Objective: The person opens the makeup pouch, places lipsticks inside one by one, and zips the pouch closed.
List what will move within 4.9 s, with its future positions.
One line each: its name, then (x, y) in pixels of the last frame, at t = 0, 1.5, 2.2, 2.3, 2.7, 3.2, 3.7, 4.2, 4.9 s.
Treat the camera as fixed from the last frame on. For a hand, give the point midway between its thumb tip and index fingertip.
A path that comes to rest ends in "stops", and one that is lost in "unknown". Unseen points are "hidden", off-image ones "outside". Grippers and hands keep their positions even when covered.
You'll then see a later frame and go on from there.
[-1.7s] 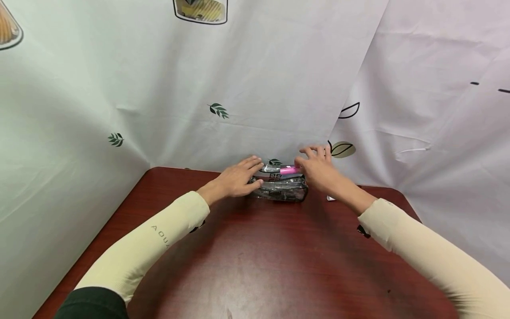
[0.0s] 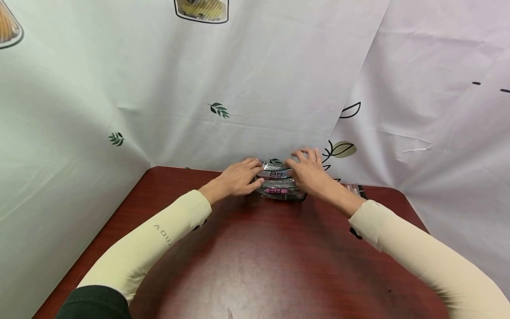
white lipstick: (336, 198) (336, 198) (336, 198) (336, 198) (336, 198) (336, 197) (332, 193) (332, 184) (328, 175)
right hand: (285, 170) (320, 177) (335, 190) (337, 190) (338, 197) (340, 198) (336, 195) (336, 186) (331, 179)

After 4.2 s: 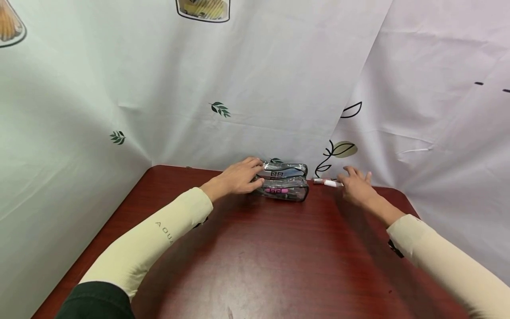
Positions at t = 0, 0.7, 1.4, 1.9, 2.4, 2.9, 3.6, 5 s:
white lipstick: (333, 183) (329, 175) (321, 167) (310, 163) (294, 163) (281, 167) (277, 183) (277, 183)
right hand: (337, 186) (332, 178) (325, 168) (313, 165) (297, 165) (284, 169) (279, 170) (314, 163)

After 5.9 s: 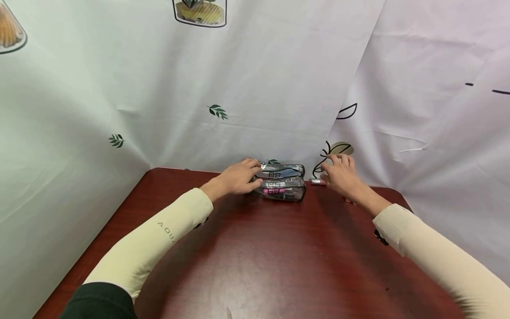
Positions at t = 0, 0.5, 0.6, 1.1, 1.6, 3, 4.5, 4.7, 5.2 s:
rose lip gloss with silver cap: (320, 182) (320, 182) (320, 182) (319, 182) (319, 183) (322, 185) (315, 164) (309, 163) (296, 164)
right hand: (320, 174) (321, 180) (322, 180) (323, 183) (322, 185) (326, 187) (318, 168) (314, 168) (300, 168)

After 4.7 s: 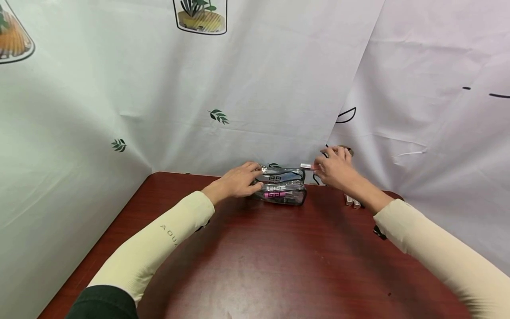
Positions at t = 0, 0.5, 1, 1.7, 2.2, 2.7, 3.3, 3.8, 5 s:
rose lip gloss with silver cap: (309, 167) (296, 167) (282, 169) (281, 195) stops
right hand: (314, 171) (300, 171) (286, 173) (282, 174) (288, 174) (301, 173) (319, 173) (330, 178) (363, 199)

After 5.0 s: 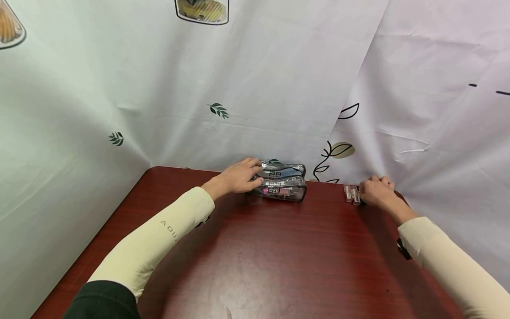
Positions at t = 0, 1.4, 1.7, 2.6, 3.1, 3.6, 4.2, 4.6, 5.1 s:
black lipstick: (363, 198) (365, 193) (367, 188) (353, 182) (345, 172) (324, 168) (305, 162) (290, 163) (281, 168)
right hand: (363, 196) (373, 201) (376, 196) (361, 185) (351, 176) (329, 171) (310, 164) (296, 166) (285, 170)

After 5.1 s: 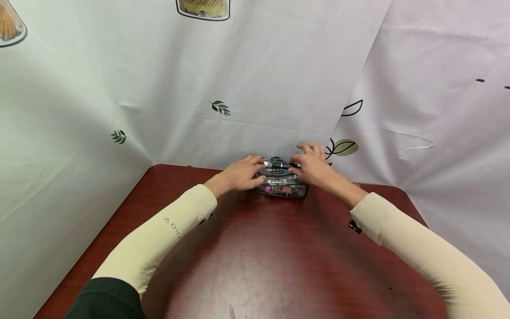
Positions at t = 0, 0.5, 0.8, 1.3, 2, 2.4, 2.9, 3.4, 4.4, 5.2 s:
pale pink clear lip gloss: (359, 194) (359, 194) (359, 194) (359, 194) (359, 194) (359, 194) (359, 194) (359, 191) (362, 190) (359, 178)
right hand: (287, 168) (290, 167) (294, 166) (310, 166) (336, 173) (350, 181) (359, 194) (359, 200) (371, 199) (364, 185)

